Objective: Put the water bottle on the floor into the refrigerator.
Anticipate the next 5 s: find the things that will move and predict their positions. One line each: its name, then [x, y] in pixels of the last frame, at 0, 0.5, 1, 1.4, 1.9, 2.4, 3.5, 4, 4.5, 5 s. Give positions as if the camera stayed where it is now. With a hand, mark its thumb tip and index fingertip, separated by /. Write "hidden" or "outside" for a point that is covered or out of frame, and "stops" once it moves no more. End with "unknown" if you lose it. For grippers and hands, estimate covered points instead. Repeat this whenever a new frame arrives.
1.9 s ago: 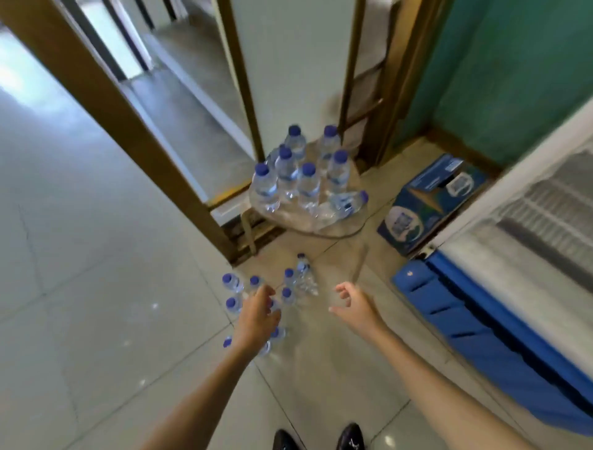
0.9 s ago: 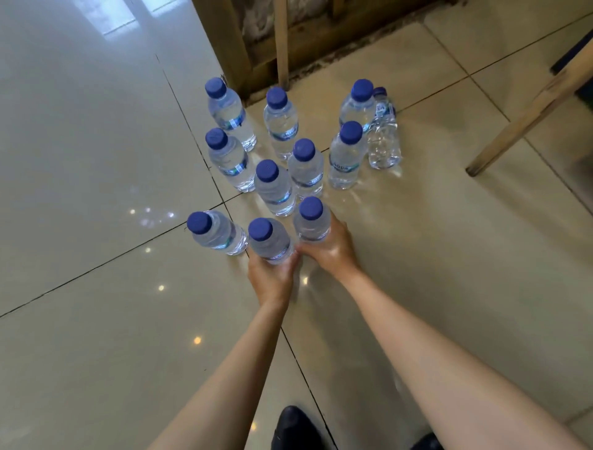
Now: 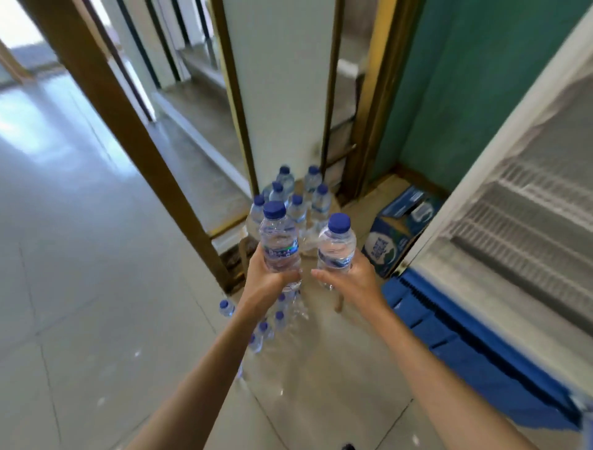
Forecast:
small blue-capped water bottle: [280, 243] outside hidden outside outside outside outside outside outside outside
small blue-capped water bottle: [336, 249] outside hidden outside outside outside outside outside outside outside
left hand: [303, 278]/[291, 248] outside unknown
right hand: [313, 274]/[324, 252] outside unknown

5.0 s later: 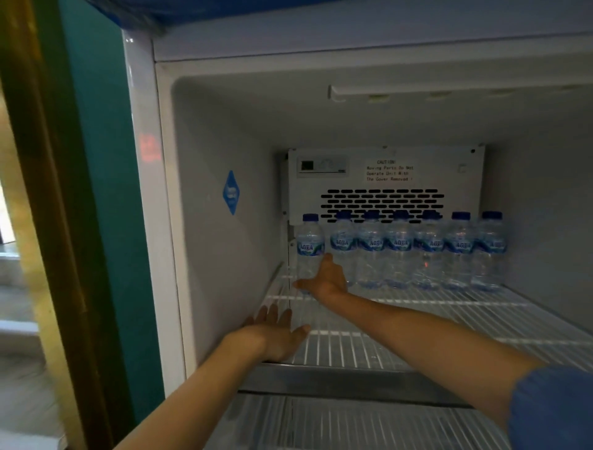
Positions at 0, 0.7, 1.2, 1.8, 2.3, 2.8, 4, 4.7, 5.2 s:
left hand: [306, 325]/[286, 306] [316, 329]/[298, 307] [311, 264]/[305, 259] [329, 264]/[311, 245] [338, 273]/[316, 258] [230, 347]/[243, 322] unknown
right hand: [293, 282]/[323, 256] [299, 278]/[325, 257] [300, 304]/[318, 287] [323, 333]/[313, 311] [321, 335]/[312, 316] [286, 356]/[287, 349] outside outside outside

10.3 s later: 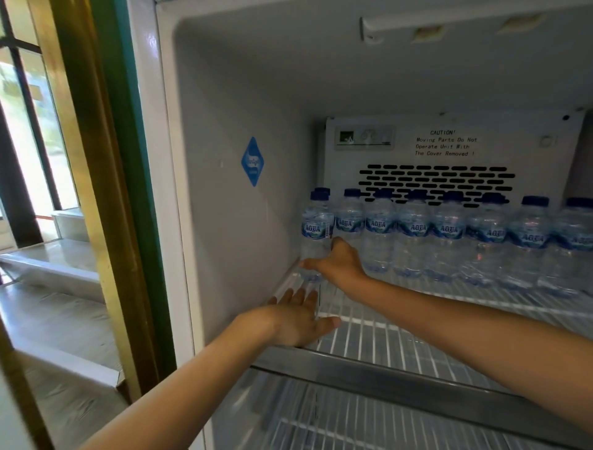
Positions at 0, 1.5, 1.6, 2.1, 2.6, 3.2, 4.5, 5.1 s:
left hand: [338, 317]/[314, 287] [328, 316]/[325, 302] [319, 300]/[317, 299] outside unknown
right hand: [298, 261]/[324, 245] [297, 268]/[323, 247] [302, 270]/[328, 253] outside outside outside unknown

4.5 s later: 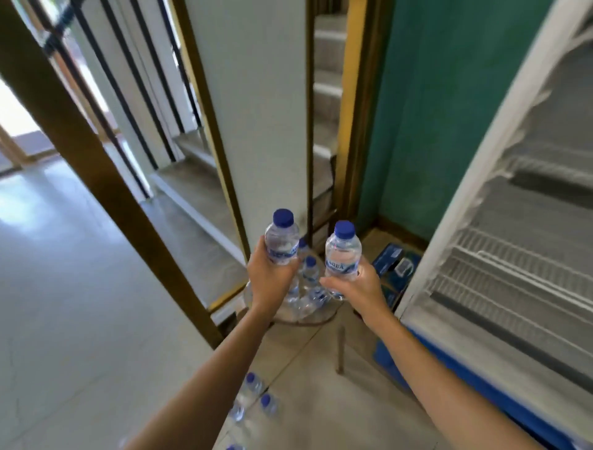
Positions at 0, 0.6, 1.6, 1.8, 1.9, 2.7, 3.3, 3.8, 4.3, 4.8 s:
small blue-capped water bottle: [283, 243] outside outside outside outside outside outside outside outside outside
small blue-capped water bottle: [342, 258] outside outside outside outside outside outside outside stops
left hand: [304, 260]/[286, 240] outside outside outside outside outside outside outside outside outside
right hand: [321, 283]/[332, 257] outside outside outside outside outside outside outside outside outside

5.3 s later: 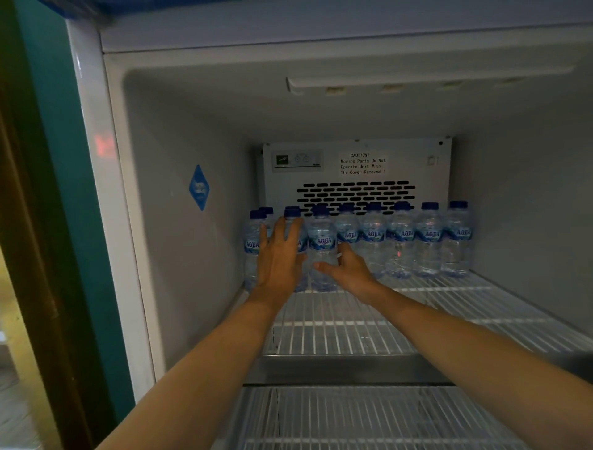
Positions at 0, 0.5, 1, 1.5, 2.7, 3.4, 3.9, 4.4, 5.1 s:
small blue-capped water bottle: hidden hidden hidden hidden hidden hidden hidden [322, 302] [324, 259]
small blue-capped water bottle: hidden hidden hidden hidden hidden hidden hidden [465, 279] [361, 248]
left hand: [302, 250]/[295, 213] [295, 266]/[292, 233] outside unknown
right hand: [315, 262]/[327, 250] [317, 301]/[326, 293] outside unknown

